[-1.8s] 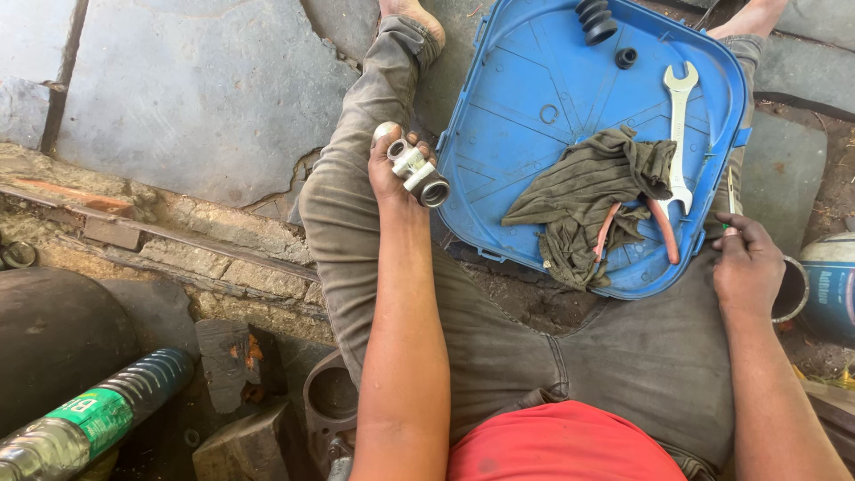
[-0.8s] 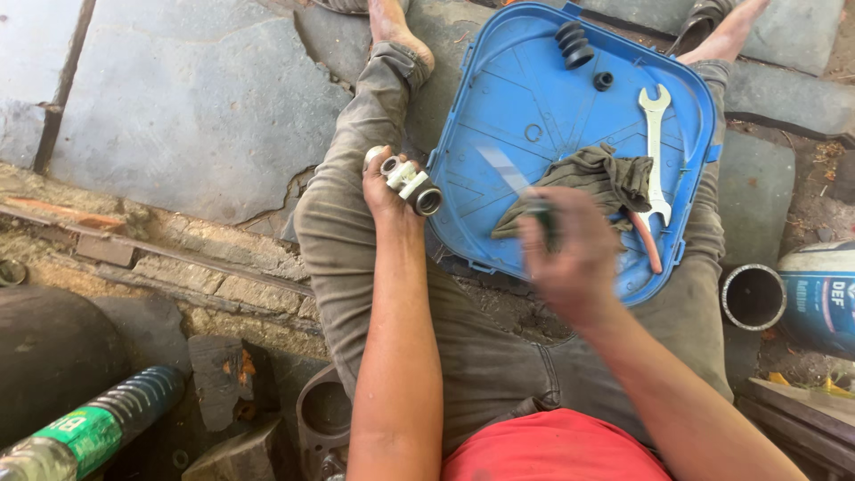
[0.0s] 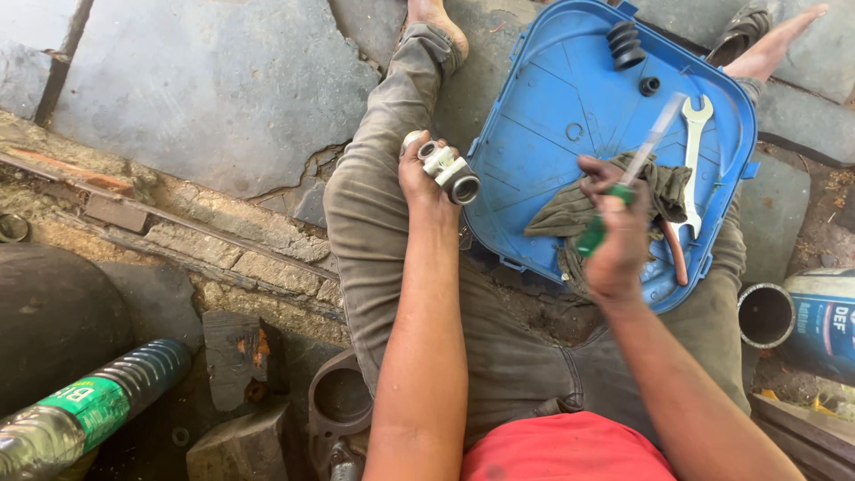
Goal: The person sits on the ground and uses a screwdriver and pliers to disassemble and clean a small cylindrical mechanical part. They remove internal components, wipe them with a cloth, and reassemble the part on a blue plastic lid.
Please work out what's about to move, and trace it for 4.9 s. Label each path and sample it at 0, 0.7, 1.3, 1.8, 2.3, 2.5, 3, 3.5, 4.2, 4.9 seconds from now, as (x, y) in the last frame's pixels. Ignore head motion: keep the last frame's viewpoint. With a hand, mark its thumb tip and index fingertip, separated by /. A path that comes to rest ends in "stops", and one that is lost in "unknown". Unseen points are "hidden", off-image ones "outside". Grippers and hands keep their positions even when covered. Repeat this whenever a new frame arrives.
silver metal cylinder part: (446, 168) (441, 167) (446, 169) (438, 165) (450, 172) (444, 171) (445, 165) (536, 202) (654, 284) (680, 301)
green-handled screwdriver: (625, 183) (614, 205) (553, 224) (525, 250) (499, 220) (486, 217) (492, 229) (556, 291) (564, 332) (571, 332)
left hand: (423, 132)/(424, 138) (424, 132)/(424, 134) (425, 135)/(430, 135) (421, 134)/(426, 137) (434, 138)/(439, 140) (426, 135)/(433, 138) (430, 123)/(457, 135) (551, 184)/(536, 147) (711, 284)/(672, 287) (730, 327)/(709, 319)
right hand: (608, 198)/(599, 187) (607, 217)/(592, 211) (559, 251)/(561, 221) (541, 284)/(543, 252) (505, 264)/(509, 226) (486, 252)/(490, 214) (493, 242)/(501, 222) (541, 311)/(544, 305) (538, 334)/(548, 347) (544, 346)/(550, 311)

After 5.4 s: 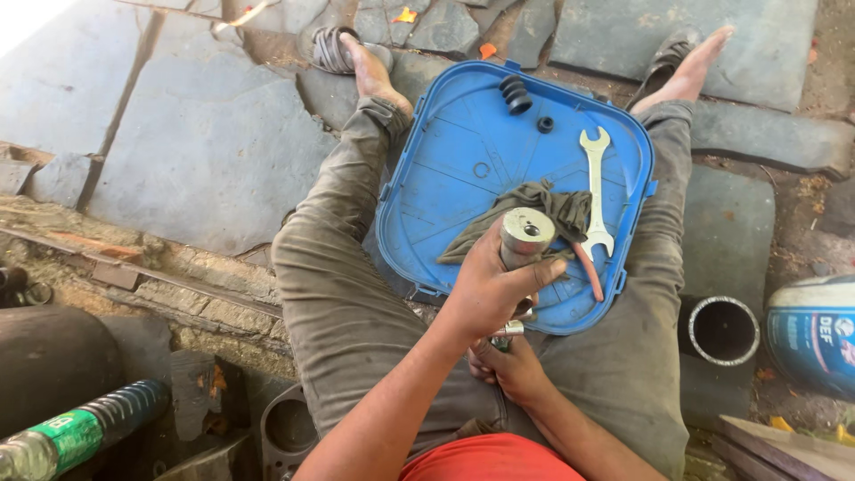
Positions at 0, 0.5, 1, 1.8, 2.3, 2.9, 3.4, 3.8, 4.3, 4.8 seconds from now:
silver metal cylinder part: (524, 251) (473, 221) (435, 228) (482, 218) (497, 212) (479, 220) (480, 219) (486, 224) (483, 210) (489, 227)
green-handled screwdriver: (502, 343) (494, 322) (511, 315) (524, 207) (478, 185) (485, 203) (470, 201) (472, 204) (485, 201) (487, 211)
left hand: (563, 267)/(546, 237) (475, 185)/(471, 175) (403, 204)/(426, 207) (478, 230)/(509, 250) (486, 180)/(507, 184) (460, 179)/(496, 206) (467, 179)/(495, 202) (474, 182)/(488, 205) (476, 200)/(494, 189) (480, 227)/(497, 201)
right hand: (476, 337)/(476, 345) (467, 322)/(482, 347) (517, 346)/(517, 287) (525, 217)/(532, 197) (490, 181)/(501, 168) (495, 212)/(499, 204) (488, 207)/(495, 201) (486, 206)/(484, 185) (498, 201)/(496, 187) (495, 205)/(498, 192)

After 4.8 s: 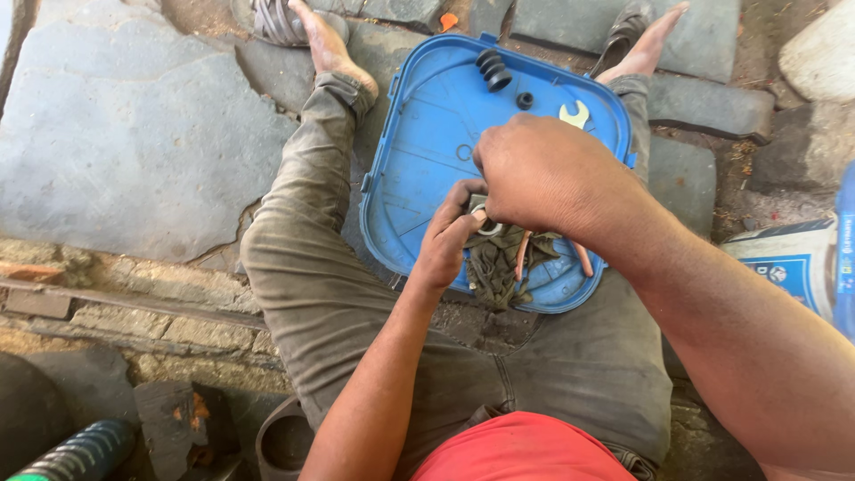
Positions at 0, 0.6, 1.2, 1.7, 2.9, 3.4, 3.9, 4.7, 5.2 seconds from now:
green-handled screwdriver: (492, 206) (494, 217) hidden hidden (471, 140) (522, 129) (504, 177) (498, 191) (551, 158)
small metal circlip ring: (464, 152) (464, 152) (464, 152) (464, 152) (467, 155) (504, 159) hidden hidden hidden
left hand: (477, 220)/(492, 190) (478, 217)/(490, 185) (476, 212)/(486, 183) (479, 207)/(488, 185) (480, 216)/(482, 194) (476, 210)/(482, 190) (480, 210)/(487, 187) (474, 200)/(489, 189) (473, 197)/(490, 194)
right hand: (503, 200)/(502, 184) (511, 196)/(508, 185) (502, 196)/(499, 170) (505, 194)/(510, 173) (465, 162)/(479, 145) (511, 174)/(513, 163) (500, 218)/(490, 199) (506, 223)/(486, 202) (571, 207)/(550, 147)

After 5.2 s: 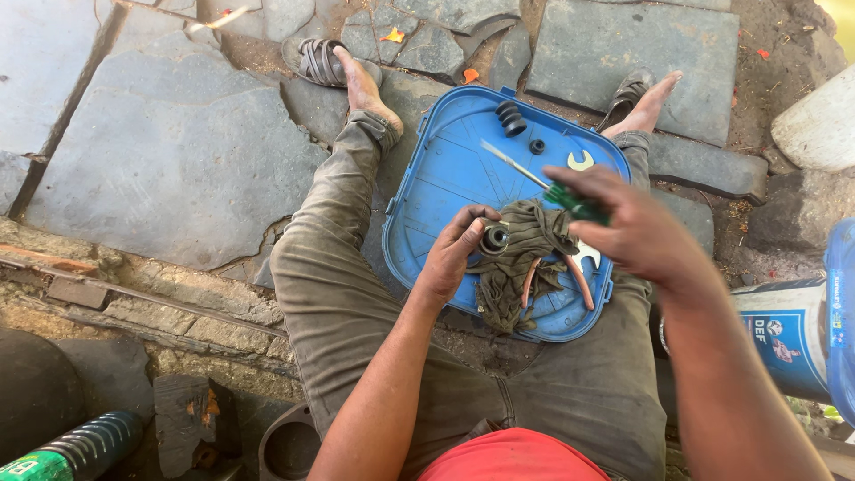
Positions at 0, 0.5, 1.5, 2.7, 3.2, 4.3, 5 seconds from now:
silver metal cylinder part: (493, 239) (484, 232) (469, 251) (476, 221) (471, 218) (514, 219) (520, 219)
green-handled screwdriver: (548, 188) (646, 209) (675, 280) (776, 412) (646, 202) (647, 184) (563, 189)
olive green cloth: (518, 261) (518, 261) (568, 273) (551, 258) stops
left hand: (479, 221)/(495, 220) (473, 214)/(486, 217) (425, 207)/(468, 226) (457, 162)/(479, 188) (458, 168)/(477, 190) (515, 178)/(523, 205) (520, 181)/(526, 205)
right hand: (565, 232)/(547, 179) (701, 172)/(697, 162) (595, 277)/(586, 250) (723, 399)/(723, 367) (587, 214)/(588, 198) (773, 156)/(703, 199) (539, 188)/(538, 176)

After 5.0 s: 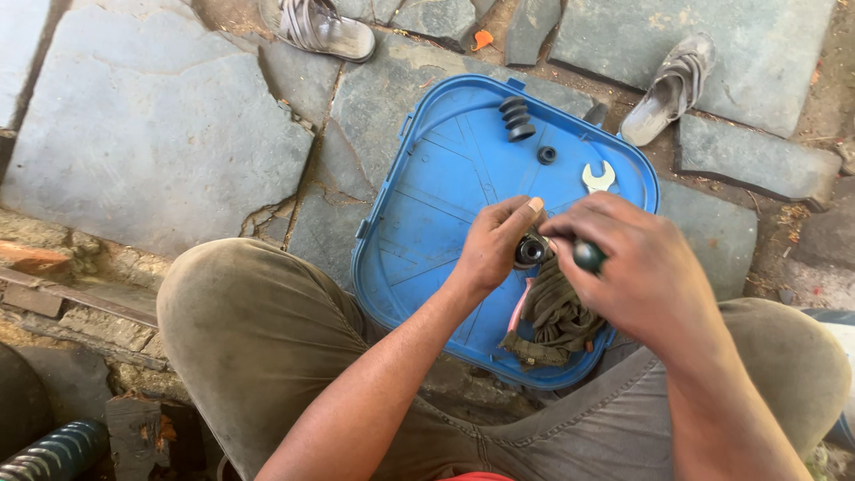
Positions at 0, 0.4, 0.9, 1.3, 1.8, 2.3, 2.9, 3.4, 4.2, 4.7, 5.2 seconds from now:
green-handled screwdriver: (583, 253) (563, 238) (566, 248) (583, 268) (587, 269) (630, 234) (573, 237) (582, 234) (654, 225) (606, 232) (594, 235)
left hand: (535, 204)/(541, 231) (524, 199)/(535, 229) (516, 196)/(534, 221) (529, 203)/(540, 218) (539, 220)/(540, 223) (541, 221)/(541, 226) (539, 229)/(543, 226) (537, 267)/(552, 219) (548, 267)/(541, 223) (537, 265)/(533, 216) (536, 258)/(531, 210)
right hand: (552, 246)/(552, 229) (542, 244)/(530, 226) (543, 237)/(541, 220) (558, 260)/(545, 238) (558, 257)/(554, 241) (781, 192)/(696, 246) (666, 205)/(624, 247) (665, 205)/(627, 246) (642, 208)/(621, 252) (566, 221)/(560, 245) (561, 221)/(558, 249)

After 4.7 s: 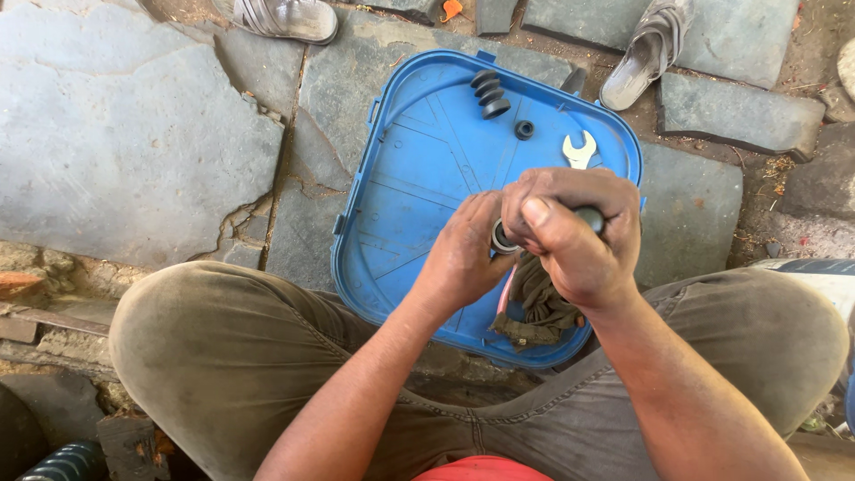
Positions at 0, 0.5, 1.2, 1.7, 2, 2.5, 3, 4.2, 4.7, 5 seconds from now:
green-handled screwdriver: (583, 222) (569, 227) (554, 226) (565, 221) (572, 216) hidden hidden hidden hidden hidden
olive green cloth: (542, 297) (542, 297) (542, 297) (542, 297) (542, 297) (542, 297) (542, 297) (542, 297) (542, 297) (555, 273)
left hand: (518, 250)/(511, 198) (516, 244)/(508, 192) (520, 245)/(508, 187) (521, 250)/(508, 173) (486, 223)/(494, 153) (632, 254)/(608, 218) (623, 264)/(612, 238) (583, 219)/(520, 251) (577, 219)/(524, 250) (575, 212)/(519, 246)
right hand: (538, 213)/(534, 238) (531, 214)/(532, 242) (515, 216)/(515, 222) (508, 203)/(521, 225) (515, 201)/(525, 225) (524, 217)/(536, 177) (487, 224)/(497, 187) (470, 245)/(482, 243) (541, 264)/(567, 180) (560, 283)/(552, 233)

